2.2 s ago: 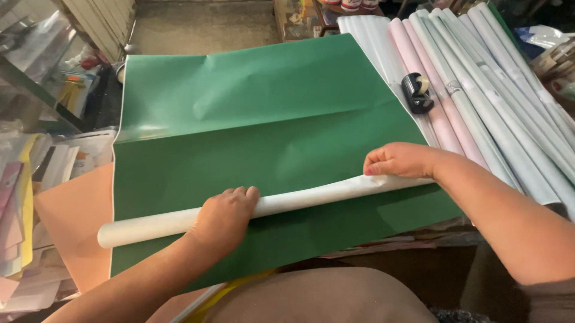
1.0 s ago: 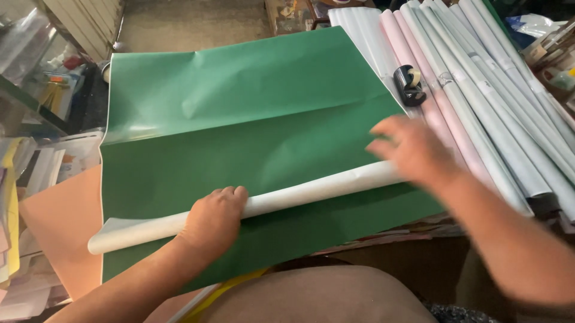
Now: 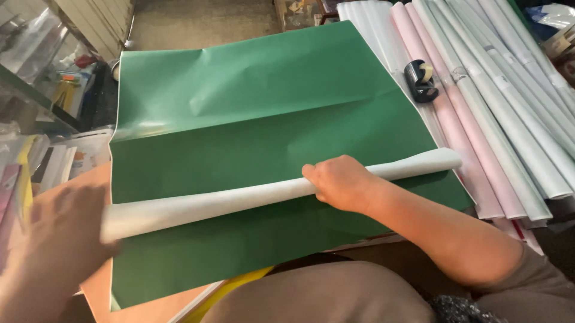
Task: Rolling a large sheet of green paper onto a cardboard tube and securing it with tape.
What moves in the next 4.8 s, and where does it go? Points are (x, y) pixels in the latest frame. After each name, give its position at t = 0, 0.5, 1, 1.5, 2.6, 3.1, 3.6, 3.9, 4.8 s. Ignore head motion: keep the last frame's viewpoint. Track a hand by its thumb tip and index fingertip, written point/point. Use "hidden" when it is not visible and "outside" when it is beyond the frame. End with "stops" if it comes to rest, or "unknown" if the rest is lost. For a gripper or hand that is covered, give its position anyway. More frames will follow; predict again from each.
large green paper sheet: (261, 118) (261, 118) (261, 118) (261, 119) (257, 122) (254, 125) stops
left hand: (108, 243)/(95, 209) (232, 213)/(233, 200) (233, 212)/(233, 201) (231, 218)/(232, 197) (227, 208)/(234, 198) (223, 209)/(235, 196) (225, 195)/(228, 196) (225, 214)/(228, 199) (221, 193)/(224, 190)
right hand: (322, 191)/(321, 179) (349, 190)/(341, 174) (444, 143)/(432, 134) (325, 192)/(309, 164) (335, 192)/(320, 176) (332, 186)/(318, 169) (338, 190)/(324, 171) (340, 189)/(325, 168) (340, 183)/(328, 167)

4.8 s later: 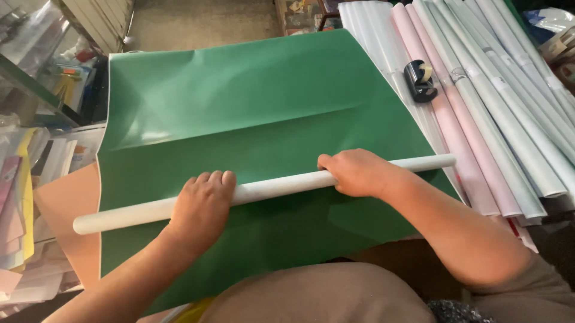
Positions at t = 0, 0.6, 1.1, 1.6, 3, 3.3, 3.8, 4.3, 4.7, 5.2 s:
white paper tube: (273, 188) (272, 187) (271, 188) (269, 186) (270, 176) (270, 174) (264, 171) (266, 171) (270, 171) (269, 166)
left hand: (223, 192)/(225, 190) (219, 194)/(222, 191) (219, 197)/(222, 198) (221, 192)/(223, 189) (213, 189)/(216, 185) (213, 185)/(215, 185) (212, 179)/(214, 178) (210, 180)/(211, 181) (203, 196)/(209, 185) (205, 192)/(208, 183)
right hand: (341, 185)/(330, 169) (340, 181)/(326, 163) (338, 180)/(323, 158) (339, 179)/(327, 160) (339, 168)/(331, 152) (342, 160)/(335, 148) (348, 162)/(343, 149) (358, 156)/(354, 141) (364, 153)/(359, 140) (364, 150)/(362, 138)

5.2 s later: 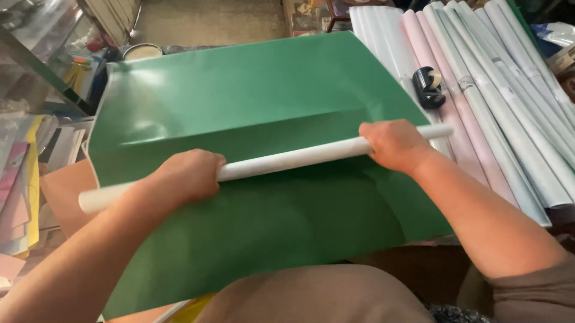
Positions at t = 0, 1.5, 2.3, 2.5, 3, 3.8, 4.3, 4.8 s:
white paper tube: (277, 162) (274, 154) (283, 155) (277, 151) (278, 151) (280, 153) (272, 155) (282, 158)
large green paper sheet: (255, 120) (262, 114) (259, 114) (262, 111) (258, 112) (260, 98) (261, 94) (256, 101)
left hand: (212, 186)/(216, 178) (207, 157)/(206, 156) (214, 171)/(216, 162) (211, 157)/(210, 156) (214, 160)/(211, 163) (220, 166)/(220, 163) (214, 155)/(215, 159) (219, 184)/(222, 178)
right hand: (371, 150)/(370, 138) (374, 150)/(378, 142) (369, 141)/(376, 137) (370, 143)/(375, 135) (366, 138)/(375, 131) (361, 140)/(369, 135) (363, 153)/(366, 143) (361, 137)/(366, 134)

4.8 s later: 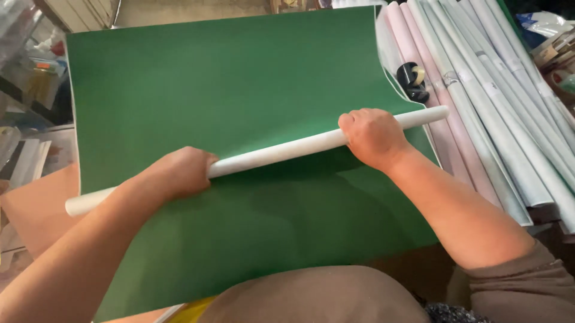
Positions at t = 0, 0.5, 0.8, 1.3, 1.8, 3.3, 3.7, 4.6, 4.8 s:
white paper tube: (268, 155) (262, 152) (267, 147) (266, 144) (259, 145) (275, 144) (263, 137) (275, 140) (267, 139)
large green paper sheet: (239, 97) (247, 92) (247, 92) (242, 86) (252, 85) (247, 88) (246, 78) (250, 88) (256, 87)
left hand: (203, 183)/(205, 177) (201, 159)/(200, 166) (201, 158)/(199, 164) (198, 158)/(197, 161) (192, 147)/(192, 146) (206, 172)/(207, 167) (197, 140)/(199, 139) (208, 164)/(212, 159) (205, 143)/(206, 141)
right hand: (347, 132)/(352, 129) (349, 144)/(353, 138) (349, 126)/(356, 125) (354, 126)/(360, 124) (348, 149)/(353, 135) (354, 125)/(363, 121) (349, 136)/(356, 128) (343, 125)/(354, 119) (344, 135)/(354, 128)

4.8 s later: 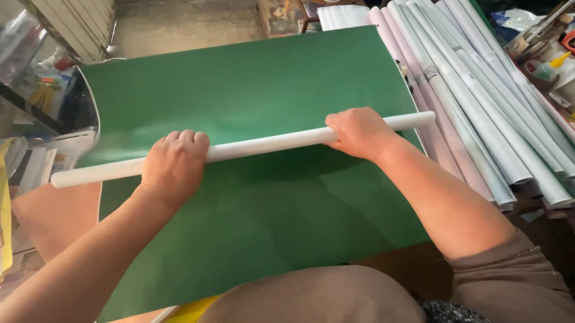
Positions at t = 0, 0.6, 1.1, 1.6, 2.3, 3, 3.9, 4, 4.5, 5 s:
large green paper sheet: (243, 97) (239, 96) (237, 98) (239, 98) (236, 102) (233, 102) (233, 106) (237, 100) (229, 100) (223, 107)
left hand: (195, 152)/(197, 150) (204, 168)/(206, 171) (194, 155)/(192, 161) (189, 155)/(187, 156) (188, 150)/(187, 156) (196, 164)/(193, 174) (199, 183)/(194, 180) (190, 161)/(188, 157) (179, 157)/(178, 160) (187, 174)/(185, 179)
right hand: (330, 138)/(339, 131) (334, 124)/(343, 118) (334, 138)/(340, 131) (331, 137)/(340, 129) (337, 145)/(340, 139) (334, 128)/(340, 122) (331, 120)/(341, 123) (331, 129)/(341, 127) (330, 136)/(338, 129) (323, 127)/(334, 122)

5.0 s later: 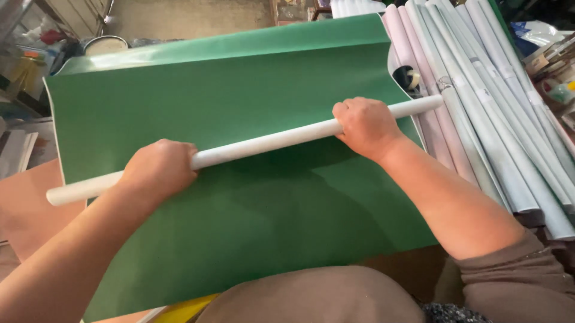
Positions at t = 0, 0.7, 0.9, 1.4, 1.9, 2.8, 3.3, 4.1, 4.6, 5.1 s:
white paper tube: (255, 145) (261, 149) (258, 146) (251, 142) (262, 147) (259, 144) (263, 149) (268, 144) (261, 143) (269, 161)
large green paper sheet: (230, 97) (235, 92) (237, 88) (244, 89) (251, 118) (246, 117) (252, 125) (255, 107) (257, 102) (254, 112)
left hand: (189, 165)/(186, 169) (196, 183)/(186, 176) (194, 166)/(180, 168) (181, 146)/(181, 144) (198, 177)/(192, 175) (197, 165)/(186, 169) (206, 181)/(196, 172) (202, 169)/(191, 151) (198, 163)/(185, 149) (218, 197)/(200, 189)

